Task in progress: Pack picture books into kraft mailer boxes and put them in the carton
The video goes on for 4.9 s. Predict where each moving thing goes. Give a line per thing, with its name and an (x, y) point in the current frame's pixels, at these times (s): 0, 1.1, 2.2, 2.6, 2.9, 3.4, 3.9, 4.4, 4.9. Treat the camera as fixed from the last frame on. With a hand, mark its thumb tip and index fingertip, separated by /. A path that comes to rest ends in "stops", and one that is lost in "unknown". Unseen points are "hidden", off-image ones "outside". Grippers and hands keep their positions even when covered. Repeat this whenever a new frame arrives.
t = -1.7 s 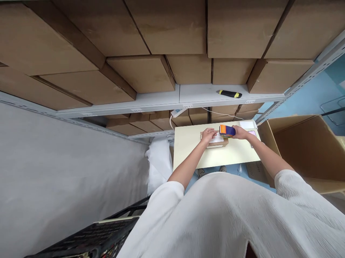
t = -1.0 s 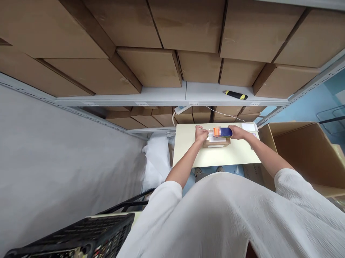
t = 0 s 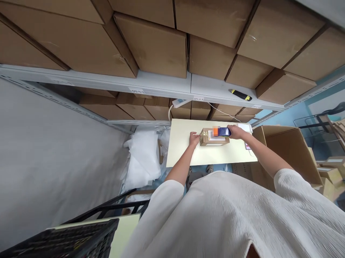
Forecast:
orange and blue tape dispenser: (222, 132) (221, 134) (232, 136) (231, 136) (232, 136) (243, 135) (238, 114) (213, 89) (213, 88)
left hand: (201, 135)/(196, 133) (207, 141)/(208, 127) (207, 142)/(208, 129) (207, 142)/(208, 130) (209, 142)/(209, 129) (210, 141)/(210, 129) (207, 141)/(210, 130) (207, 141)/(211, 131) (207, 141)/(210, 132)
right hand: (228, 137)/(227, 132) (229, 138)/(227, 133) (238, 141)/(235, 136) (234, 140)/(233, 134) (232, 141)/(231, 135) (241, 140)/(244, 138) (242, 120)/(240, 119) (218, 94)/(216, 89) (222, 111)/(218, 105)

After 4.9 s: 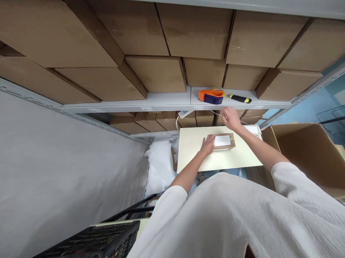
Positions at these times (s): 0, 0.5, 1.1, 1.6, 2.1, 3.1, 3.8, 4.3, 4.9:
left hand: (212, 145)/(216, 137) (217, 152)/(218, 140) (224, 145)/(227, 140) (247, 141)/(247, 137) (247, 140)/(247, 137) (251, 129)/(251, 126) (250, 129)/(251, 125) (250, 129)/(251, 125) (245, 128)/(246, 125)
right hand: (222, 116)/(218, 111) (224, 148)/(225, 138) (251, 146)/(252, 143) (259, 135)/(256, 133) (257, 132)/(254, 131) (254, 127)/(254, 126) (252, 126)/(252, 127) (253, 127)/(252, 127) (262, 126)/(255, 126)

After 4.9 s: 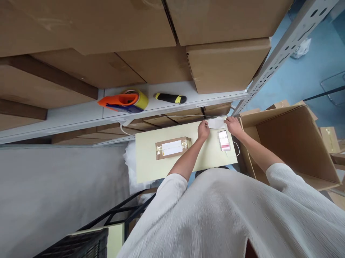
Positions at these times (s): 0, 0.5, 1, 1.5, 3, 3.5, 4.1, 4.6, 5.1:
white shipping label: (215, 123) (207, 125) (196, 127) (193, 130) (174, 147) (174, 148) (174, 149) (175, 148) (179, 149)
left hand: (207, 127)/(208, 125) (199, 130)/(198, 126) (192, 133)/(190, 128) (190, 135)/(184, 125) (165, 151)/(163, 144) (166, 151)/(166, 144) (173, 160)/(173, 146) (176, 160)/(169, 144) (173, 161)/(175, 143)
right hand: (228, 123)/(223, 122) (227, 129)/(226, 126) (228, 130)/(226, 127) (205, 136)/(203, 126) (183, 146)/(182, 137) (183, 146)/(182, 140) (175, 158)/(177, 145) (178, 157)/(185, 141) (187, 159)/(190, 144)

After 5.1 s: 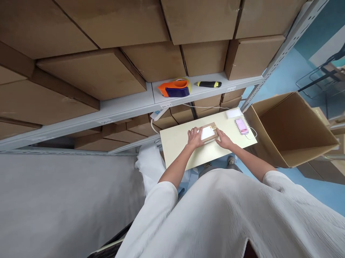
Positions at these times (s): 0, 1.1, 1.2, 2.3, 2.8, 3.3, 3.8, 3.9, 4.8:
small kraft mailer box: (208, 133) (293, 118) (293, 119) (258, 140) (250, 140) (244, 140) stops
white shipping label: (208, 133) (290, 118) (291, 118) (258, 140) (251, 140) (244, 140) stops
left hand: (203, 144)/(203, 128) (284, 129)/(289, 111) (285, 129)/(290, 112) unknown
right hand: (216, 140)/(216, 127) (298, 125)/(307, 120) (298, 125)/(306, 121) (257, 141)/(259, 141) unknown

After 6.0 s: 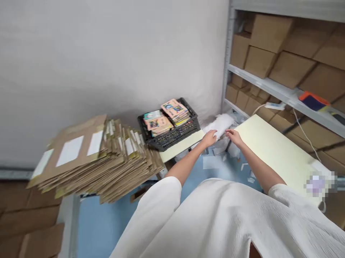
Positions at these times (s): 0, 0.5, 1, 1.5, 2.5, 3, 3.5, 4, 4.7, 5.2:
small pink picture book: (178, 115) (178, 115) (176, 114) (177, 114) (214, 114) (249, 129) (268, 137) (268, 147) (263, 150) (263, 149)
left hand: (215, 136)/(218, 131) (178, 129)/(180, 124) (173, 118)/(174, 113) (172, 119)/(175, 114) (207, 111)/(210, 112) (247, 122)/(249, 124) (264, 132)/(269, 132) (263, 138)/(266, 140) (258, 147)/(263, 148) (258, 148)/(263, 148)
right hand: (226, 132)/(225, 131) (187, 119)/(186, 119) (183, 112)/(178, 111) (182, 112)/(179, 113) (218, 110)/(215, 111) (258, 126)/(255, 126) (276, 139)/(273, 137) (269, 144)/(267, 143) (267, 151)/(267, 149) (267, 149)/(268, 148)

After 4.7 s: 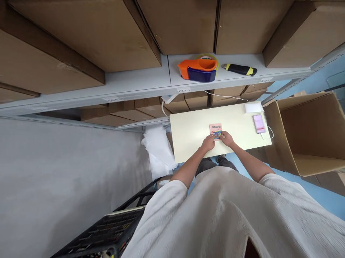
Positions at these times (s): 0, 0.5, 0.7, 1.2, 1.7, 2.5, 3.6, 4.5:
small pink picture book: (216, 131) (215, 130) (215, 131) (216, 130) (207, 131) (207, 131) (201, 132) (193, 130)
left hand: (213, 142)/(216, 136) (213, 143)/(216, 136) (214, 143)/(215, 135) (218, 136)/(216, 128) (204, 138)/(203, 130) (206, 143)/(205, 135) (198, 145)/(200, 138) (194, 148)/(195, 138)
right hand: (221, 136)/(219, 132) (219, 135)/(218, 132) (220, 132)/(220, 129) (218, 126)/(217, 131) (213, 131)/(212, 135) (213, 136)/(213, 132) (205, 140)/(202, 138) (205, 147)/(199, 139)

